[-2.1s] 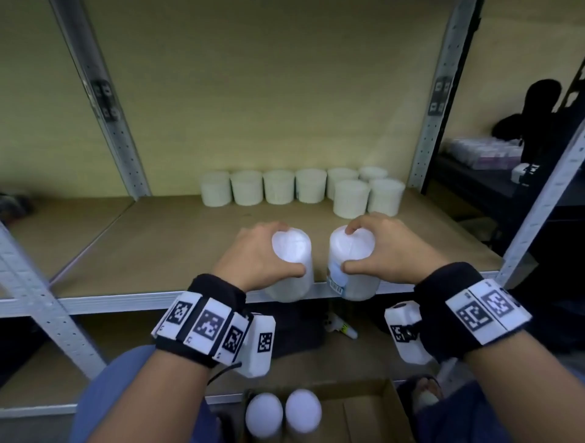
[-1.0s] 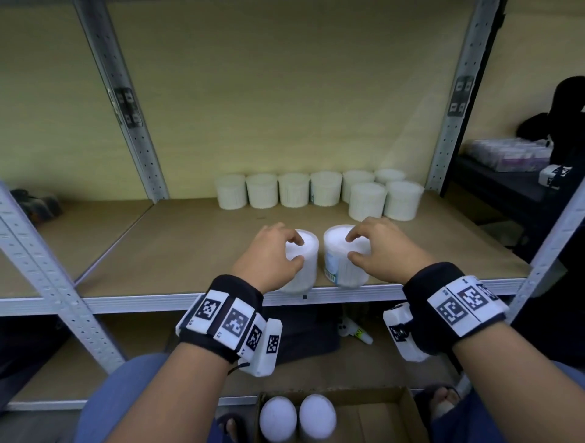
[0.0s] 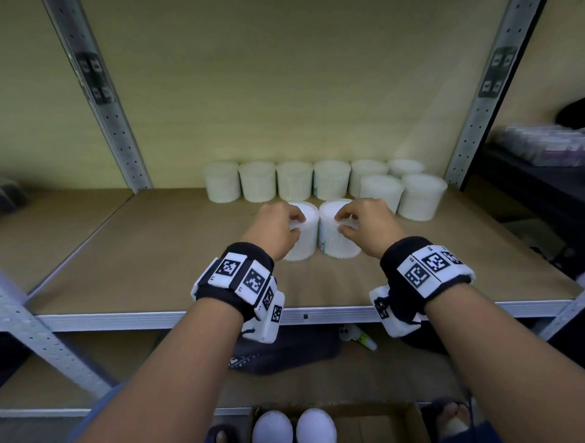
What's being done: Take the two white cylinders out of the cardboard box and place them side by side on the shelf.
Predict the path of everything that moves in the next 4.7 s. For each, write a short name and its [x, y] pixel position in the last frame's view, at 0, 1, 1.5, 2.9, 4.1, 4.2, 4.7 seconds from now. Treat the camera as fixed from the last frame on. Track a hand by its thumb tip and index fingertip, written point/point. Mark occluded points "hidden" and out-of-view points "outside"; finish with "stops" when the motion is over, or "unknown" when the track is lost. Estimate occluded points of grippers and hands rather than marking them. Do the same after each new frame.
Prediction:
white cylindrical tub: [303, 231] [307, 203] [308, 200] stops
white cylindrical tub: [337, 228] [336, 202] [337, 199] [343, 200] stops
white cylindrical tub: [272, 429] hidden hidden [279, 437] [286, 427] [286, 409] [279, 369]
white cylindrical tub: [316, 427] hidden hidden [312, 436] [314, 416] [312, 402] [324, 373]
left hand: [296, 226]/[303, 216] [303, 191]/[309, 185] [310, 207]/[305, 186] [280, 438]/[273, 407] outside/[277, 398] [288, 442]/[278, 383] [288, 405]/[281, 334]
right hand: [340, 223]/[337, 215] [338, 191]/[335, 185] [339, 205]/[339, 188] [309, 426]/[313, 396] [311, 438]/[304, 396] [309, 430]/[302, 385] [315, 412]/[301, 348]

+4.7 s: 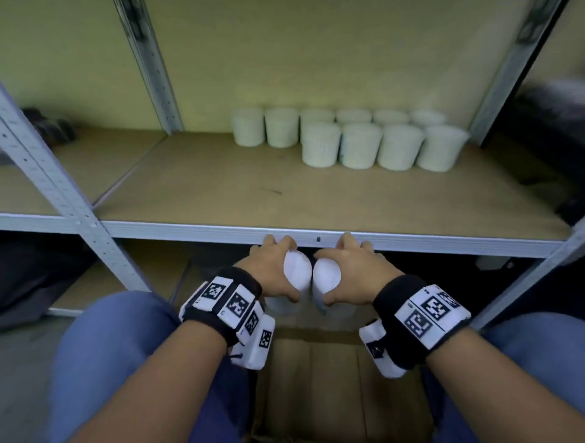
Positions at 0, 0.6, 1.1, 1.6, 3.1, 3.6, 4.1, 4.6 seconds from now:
white cylindrical tub: [292, 281] [267, 223] [260, 201] [261, 196] [245, 157] [250, 143] [253, 140] [248, 137]
white cylindrical tub: [330, 285] [316, 218] [310, 206] [306, 200] [278, 159] [279, 148] [283, 144] [282, 142]
left hand: [299, 299]/[296, 251] [281, 220]/[270, 187] [272, 191]/[260, 165] [272, 199]/[261, 169] [243, 146]/[243, 141] [247, 136]/[247, 131] [263, 128]/[258, 117] [376, 111]/[369, 102]
right hand: [321, 302]/[313, 260] [301, 219]/[303, 186] [291, 199]/[296, 176] [287, 195]/[294, 169] [277, 148]/[277, 142] [281, 134]/[279, 130] [292, 133]/[291, 124] [415, 112]/[416, 107]

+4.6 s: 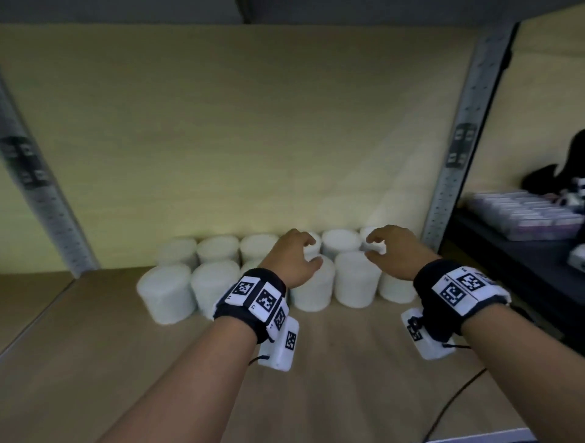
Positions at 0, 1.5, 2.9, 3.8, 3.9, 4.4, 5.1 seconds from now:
left hand: [321, 257]/[313, 240] [372, 266]/[357, 253] stops
right hand: [365, 252]/[365, 241] [405, 265]/[395, 250] [383, 261]/[400, 251] [387, 260]/[401, 250] [390, 261]/[397, 249] [385, 259]/[402, 249] [392, 266]/[394, 249]

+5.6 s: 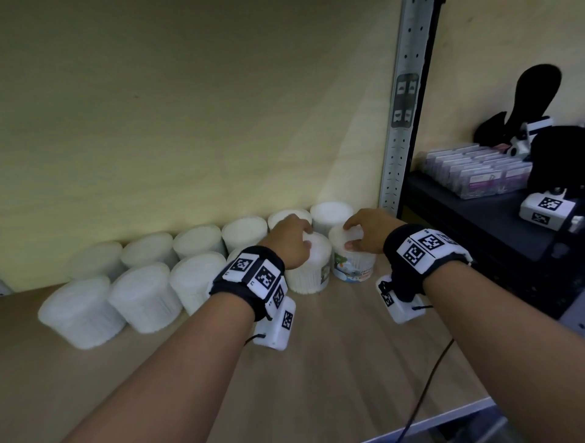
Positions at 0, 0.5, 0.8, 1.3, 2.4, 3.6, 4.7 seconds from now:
white cylindrical tub: [237, 254] [237, 254] [237, 254] [237, 254] [237, 254] [237, 254] [247, 278]
white cylindrical tub: [309, 265] [310, 265] [308, 265] [309, 265] [316, 274] [370, 374] [350, 380]
white cylindrical tub: [352, 254] [352, 255] [353, 255] [353, 254] [359, 263] [434, 353] hidden
left hand: [310, 241]/[309, 227] [317, 250]/[310, 230] [313, 241]/[310, 225] [312, 249]/[313, 230] [326, 257]/[311, 237] [394, 355]/[364, 321] [204, 271]/[194, 252]
right hand: [343, 244]/[346, 225] [343, 244]/[347, 225] [343, 244]/[346, 225] [344, 243]/[347, 224] [348, 253]/[353, 231] [424, 344]/[420, 302] [229, 266]/[253, 249]

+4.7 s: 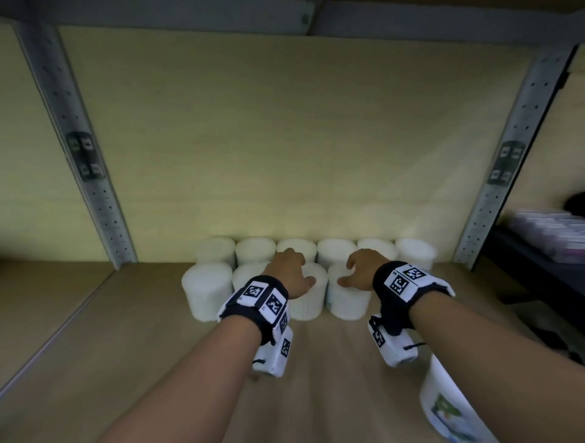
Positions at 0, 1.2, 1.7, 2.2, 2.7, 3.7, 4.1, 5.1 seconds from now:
left hand: [314, 277]/[301, 260] [314, 279]/[302, 262] [315, 279]/[302, 262] [315, 279]/[302, 262] [315, 279]/[302, 263] [307, 277]/[315, 260] [316, 280]/[309, 262] [302, 279]/[314, 262]
right hand: [336, 279]/[351, 268] [337, 277]/[352, 265] [362, 281]/[342, 267] [342, 282]/[348, 262] [339, 282]/[347, 260] [348, 285]/[343, 262] stops

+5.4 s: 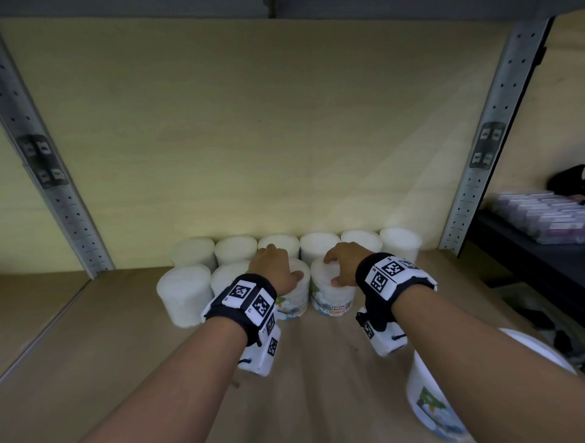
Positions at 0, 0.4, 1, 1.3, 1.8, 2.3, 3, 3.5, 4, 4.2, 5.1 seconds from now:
white cylindrical tub: [292, 292] [292, 292] [291, 293] [291, 293] [291, 292] [292, 311] [299, 380] [312, 402] [312, 403] [310, 401] [317, 400]
white cylindrical tub: [332, 288] [333, 287] [332, 287] [333, 287] [333, 288] [337, 311] [362, 384] [381, 407] stops
white cylindrical tub: [227, 276] [227, 276] [227, 276] [227, 276] [227, 276] [227, 276] [227, 276] [227, 276] [227, 276] [227, 276] [243, 289]
left hand: [301, 271]/[284, 257] [299, 275]/[289, 256] [301, 280]/[290, 259] [298, 281]/[292, 259] [299, 281]/[291, 259] [300, 302]/[292, 275] [316, 381]/[304, 337] [332, 407]/[317, 358] [335, 404]/[319, 357] [320, 384]/[309, 342] [189, 279]/[186, 264]
right hand: [330, 280]/[326, 256] [330, 280]/[326, 257] [331, 279]/[326, 256] [331, 279]/[325, 256] [331, 280]/[326, 257] [335, 304]/[331, 272] [364, 384]/[352, 334] [387, 411]/[367, 358] [390, 410]/[369, 357] [369, 386]/[359, 342] [230, 277]/[240, 261]

